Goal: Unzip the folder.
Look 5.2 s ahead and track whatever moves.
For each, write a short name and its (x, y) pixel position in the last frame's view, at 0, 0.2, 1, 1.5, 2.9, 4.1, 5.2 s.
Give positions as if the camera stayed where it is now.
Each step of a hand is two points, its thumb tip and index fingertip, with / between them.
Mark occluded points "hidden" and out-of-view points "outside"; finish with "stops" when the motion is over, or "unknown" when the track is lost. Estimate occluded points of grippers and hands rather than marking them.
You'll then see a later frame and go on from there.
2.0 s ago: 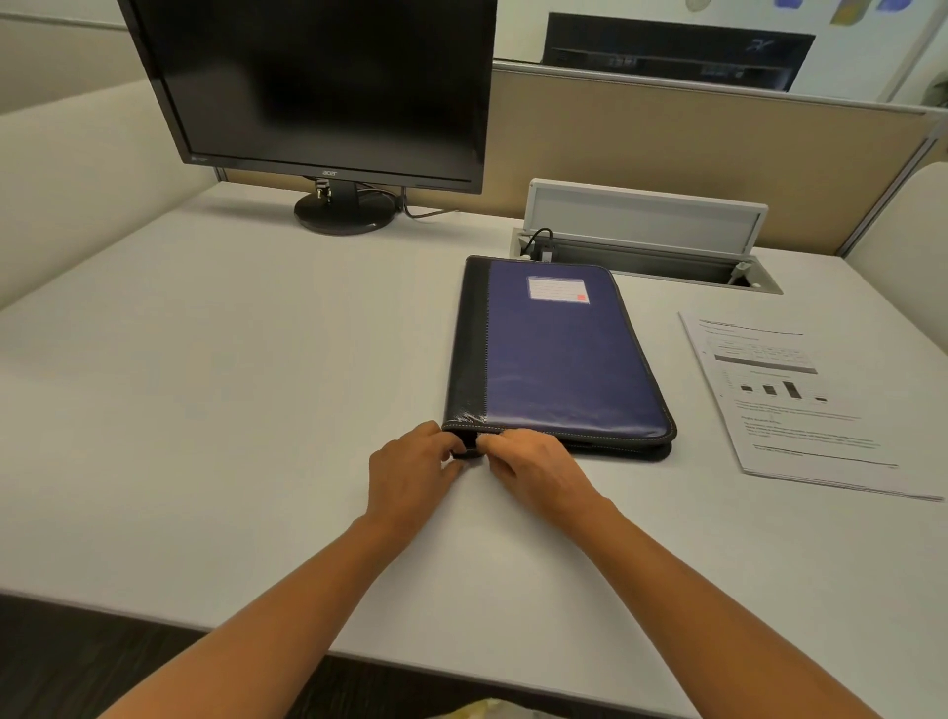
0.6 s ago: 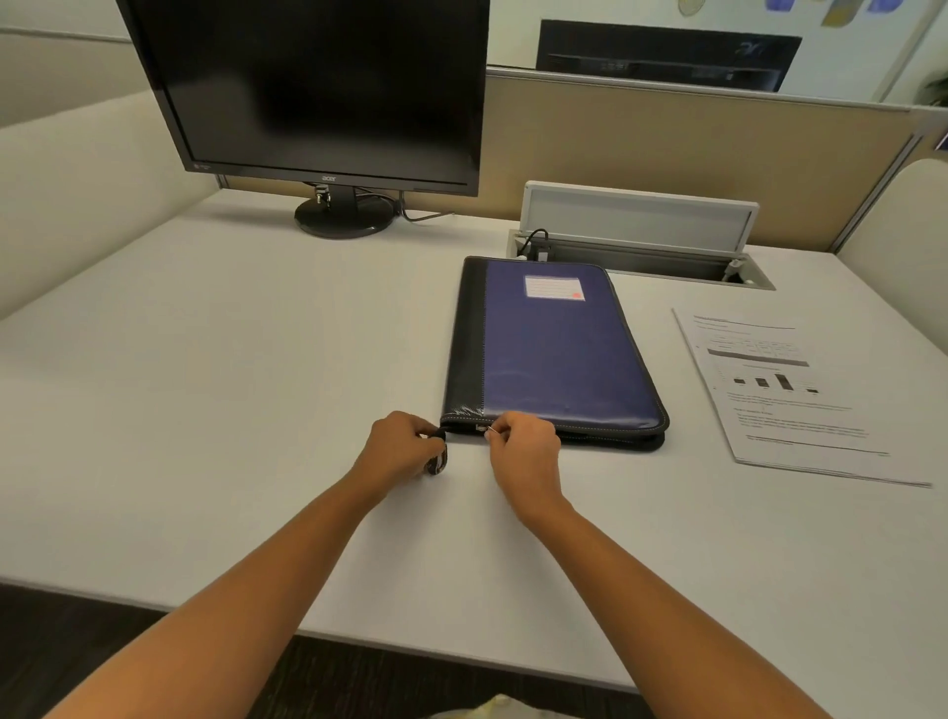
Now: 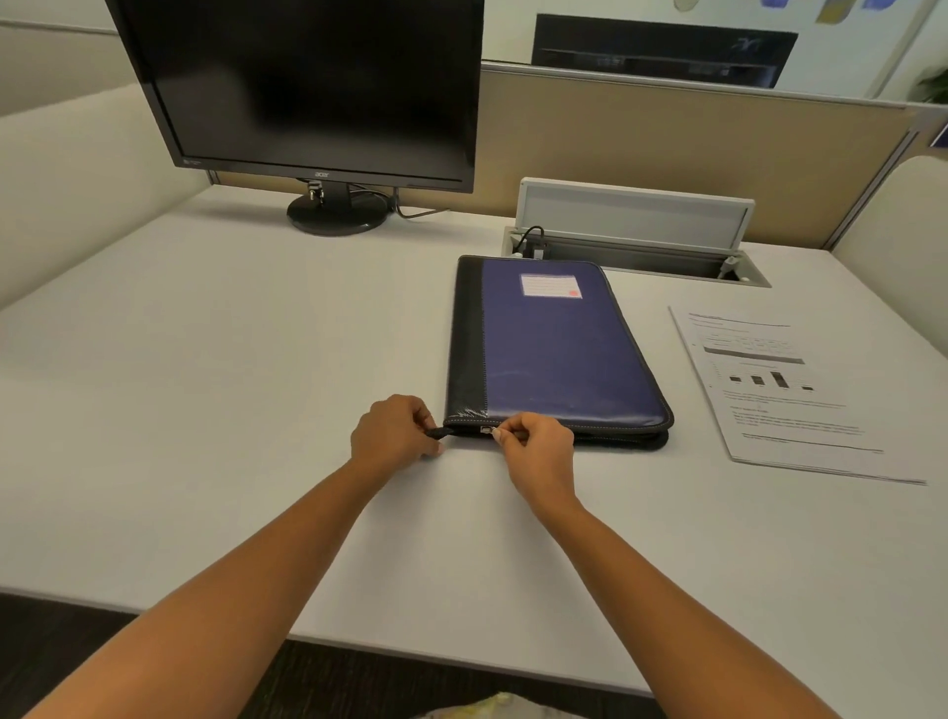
left hand: (439, 445)/(437, 434) (436, 436)/(430, 423) (458, 414)/(458, 397) (460, 414)/(454, 410) (539, 412)/(503, 405) (544, 415)/(513, 408) (489, 391)/(473, 360)
right hand: (500, 425)/(497, 431) (502, 428)/(499, 432) (485, 436)/(491, 458) (481, 439)/(488, 461) (540, 429)/(540, 447) (458, 453)/(466, 470) (683, 397)/(667, 394)

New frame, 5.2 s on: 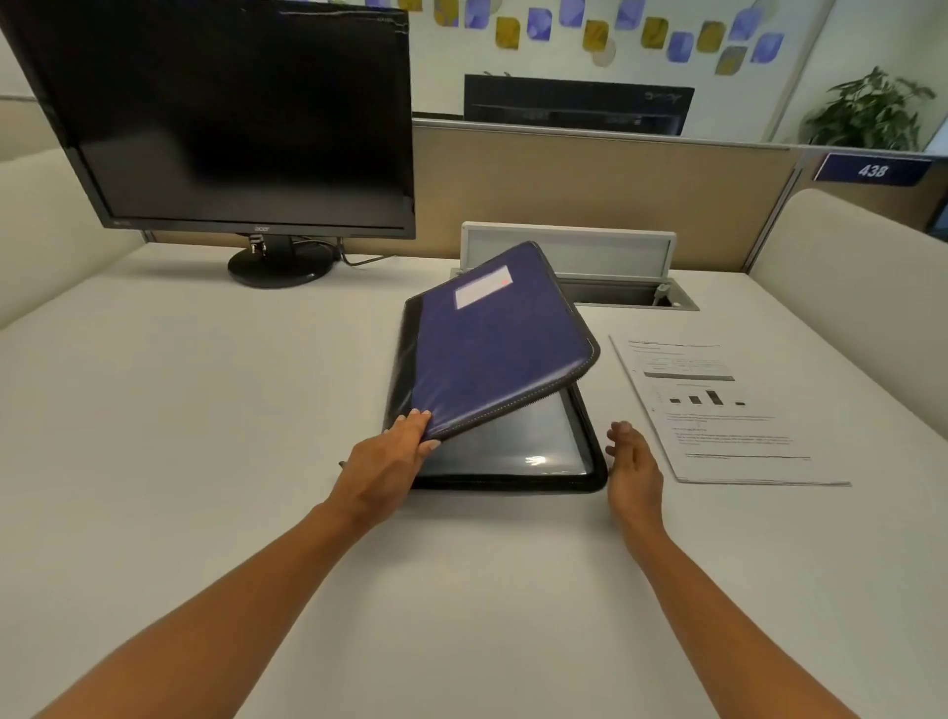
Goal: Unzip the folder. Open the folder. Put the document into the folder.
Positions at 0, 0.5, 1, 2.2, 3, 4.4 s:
blue and black zip folder: (493, 371) (404, 387) (383, 392) (374, 417) stops
printed paper document: (708, 403) (708, 403) (708, 403) (708, 403) (714, 403) (493, 289)
left hand: (436, 437)/(421, 405) (327, 416)/(333, 401) (255, 446)/(213, 460) (345, 455)/(327, 430) (678, 410)/(656, 404) (440, 334)/(443, 314)
right hand: (625, 425)/(611, 422) (553, 454)/(568, 430) (544, 455)/(558, 432) (575, 478)/(577, 460) (761, 425)/(792, 418) (558, 319)/(556, 308)

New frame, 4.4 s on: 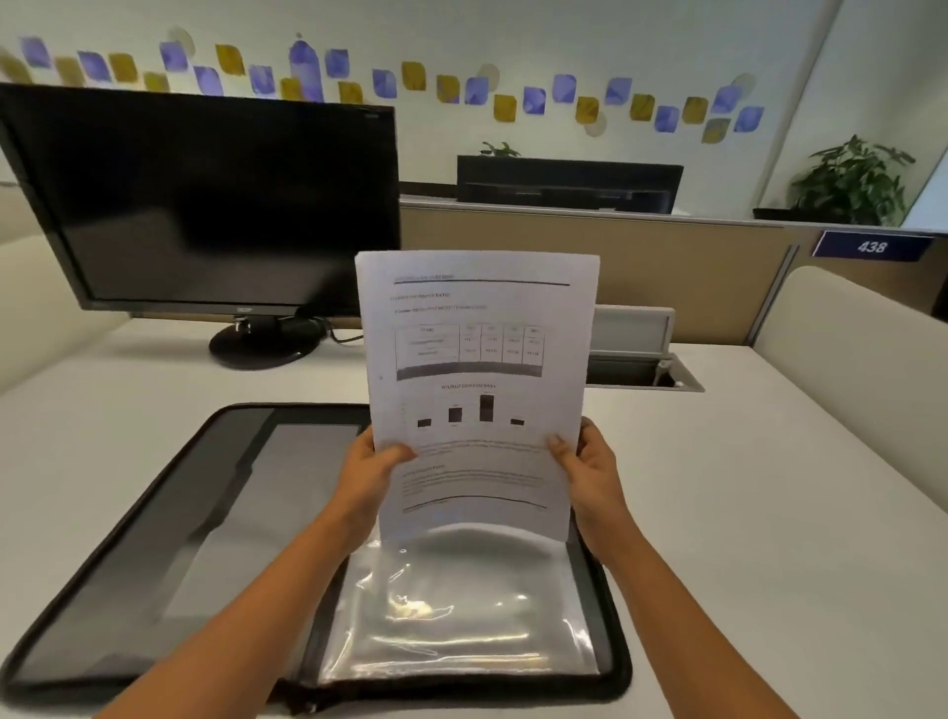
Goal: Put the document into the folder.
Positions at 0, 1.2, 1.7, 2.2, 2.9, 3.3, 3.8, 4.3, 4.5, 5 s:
printed paper document: (474, 397) (529, 339) (518, 308) (498, 288) (467, 325) (465, 344) (464, 348) (465, 354) (463, 354) (465, 343)
left hand: (415, 445)/(418, 424) (443, 450)/(429, 418) (438, 414)/(429, 405) (439, 408)/(442, 408) (438, 409)/(434, 408) (428, 406)/(428, 406) (414, 421)/(411, 415) (401, 414)/(407, 410) (404, 408)/(415, 404) (409, 406)/(407, 409)
right hand: (547, 431)/(545, 415) (560, 369)/(562, 361) (534, 348)/(539, 334) (508, 333)/(515, 320) (500, 352)/(495, 338) (502, 361)/(498, 349) (503, 364)/(498, 352) (500, 371)/(496, 360) (499, 370)/(495, 361) (499, 357)/(494, 346)

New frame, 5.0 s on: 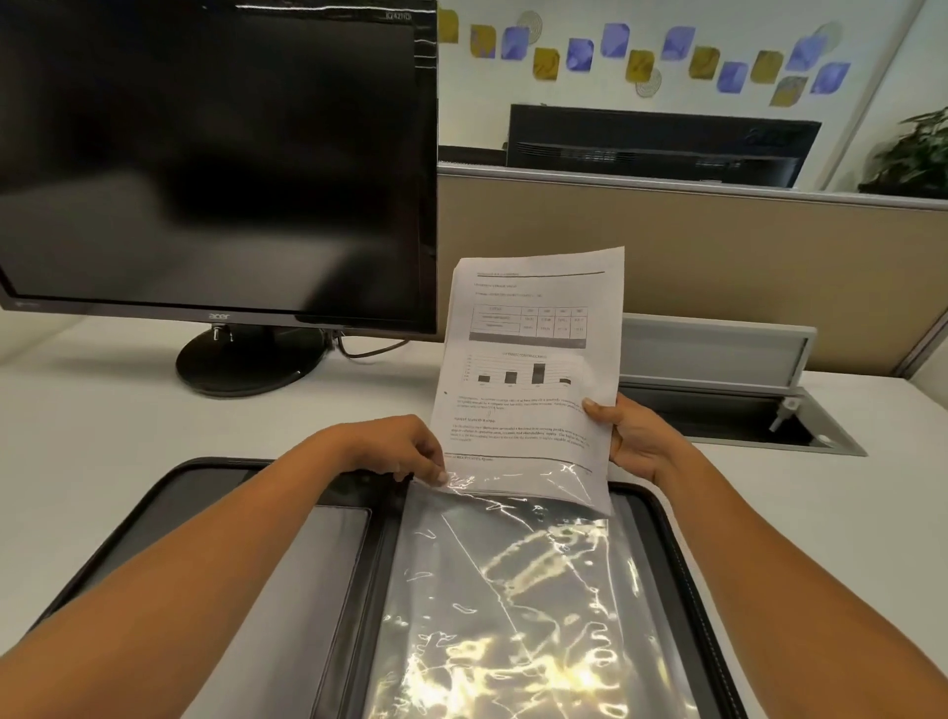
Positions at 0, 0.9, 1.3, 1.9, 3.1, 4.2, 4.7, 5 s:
printed paper document: (529, 383) (519, 401) (509, 435) (504, 458) (509, 528) (517, 610) (519, 665) (521, 677)
left hand: (446, 482)/(442, 483) (447, 452)/(449, 452) (432, 421)/(425, 413) (430, 415)/(435, 425) (435, 402)/(425, 393) (446, 433)/(433, 440) (449, 469)/(435, 453) (539, 628)/(512, 528)
right hand: (578, 404)/(568, 384) (571, 419)/(561, 405) (566, 450)/(553, 432) (555, 448)/(547, 438) (577, 412)/(576, 410) (568, 441)/(574, 447) (547, 463)/(573, 491) (507, 474)/(538, 487)

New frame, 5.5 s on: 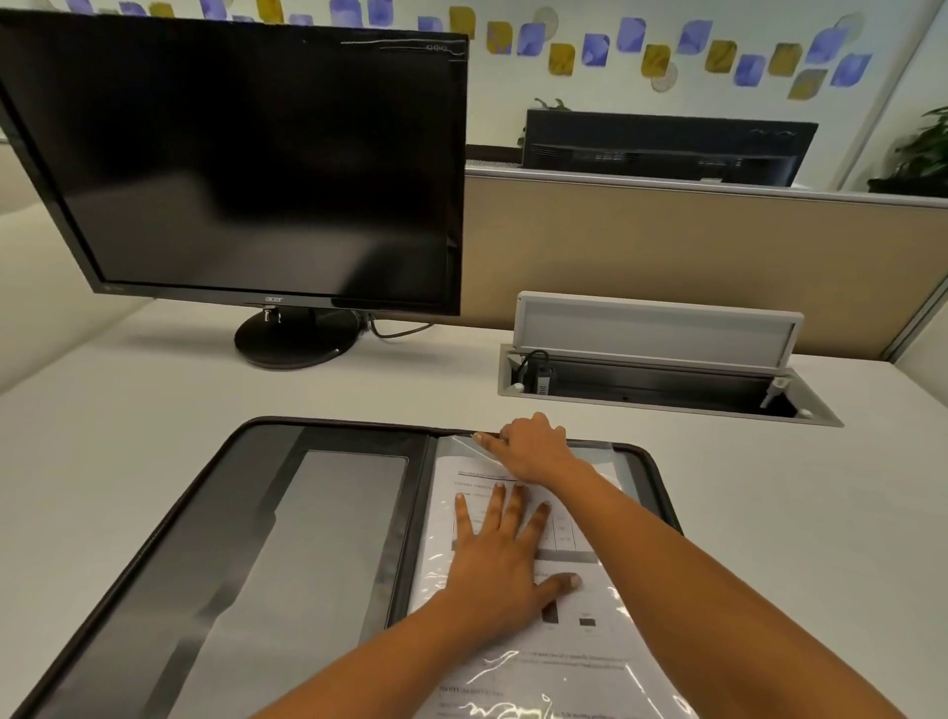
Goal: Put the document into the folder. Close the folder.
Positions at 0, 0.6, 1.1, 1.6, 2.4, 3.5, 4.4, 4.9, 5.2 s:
blue and black zip folder: (403, 571) (403, 571) (403, 571) (413, 578) (412, 585) (585, 615) (556, 607) (542, 574) (544, 588)
printed paper document: (533, 611) (538, 632) (537, 633) (537, 633) (537, 633) hidden hidden hidden hidden
left hand: (583, 577)/(550, 486) (582, 579)/(550, 491) (527, 561)/(501, 496) (262, 595)/(206, 562) (126, 550)/(73, 567) outside/(509, 643) (484, 672)/(477, 590) (390, 662)/(397, 663) outside
right hand: (475, 433)/(501, 446) (487, 439)/(511, 461) (538, 480)/(556, 443) (648, 637)/(674, 597) (667, 710)/(698, 657) outside/(755, 651) outside/(609, 688) outside/(597, 640) outside

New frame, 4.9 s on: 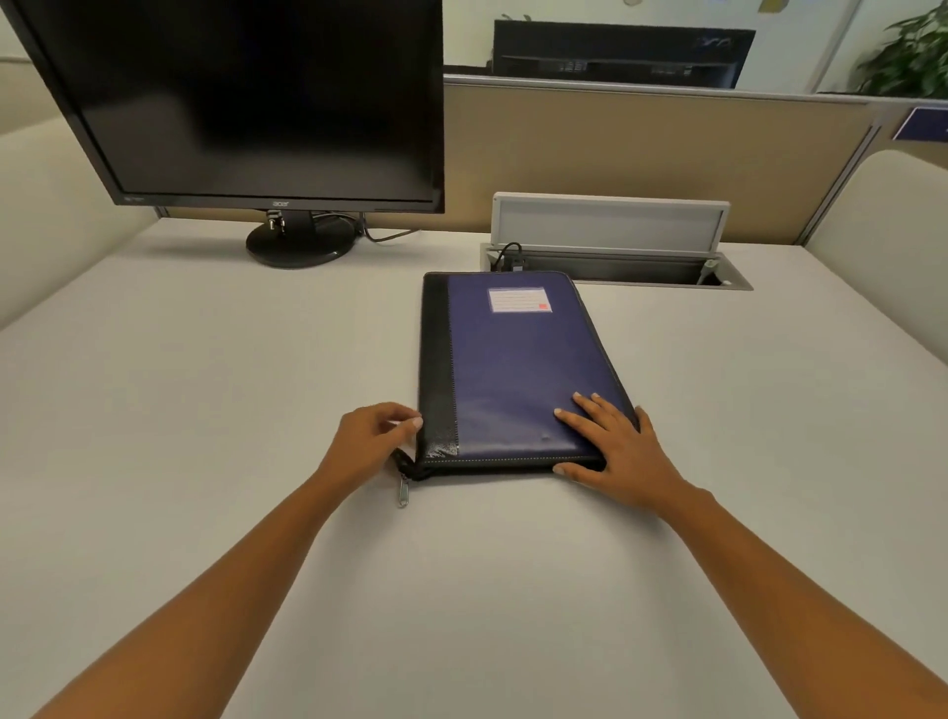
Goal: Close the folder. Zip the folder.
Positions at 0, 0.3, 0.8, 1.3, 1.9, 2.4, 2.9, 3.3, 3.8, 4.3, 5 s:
left hand: (418, 420)/(424, 420) (410, 489)/(412, 461) (404, 481)/(411, 480) (402, 491)/(394, 495) (391, 478)/(387, 484) (468, 462)/(464, 406) (495, 456)/(490, 401) (497, 454)/(492, 400) (476, 456)/(472, 402) (480, 462)/(478, 407) (472, 460)/(471, 412)
right hand: (556, 463)/(557, 407) (513, 486)/(512, 475) (388, 497)/(418, 503) (414, 482)/(423, 496) (488, 466)/(489, 494) (508, 460)/(510, 482) (521, 460)/(524, 480) (520, 464)/(520, 479) (521, 480)/(520, 482) (493, 470)/(495, 481) (548, 474)/(544, 498)

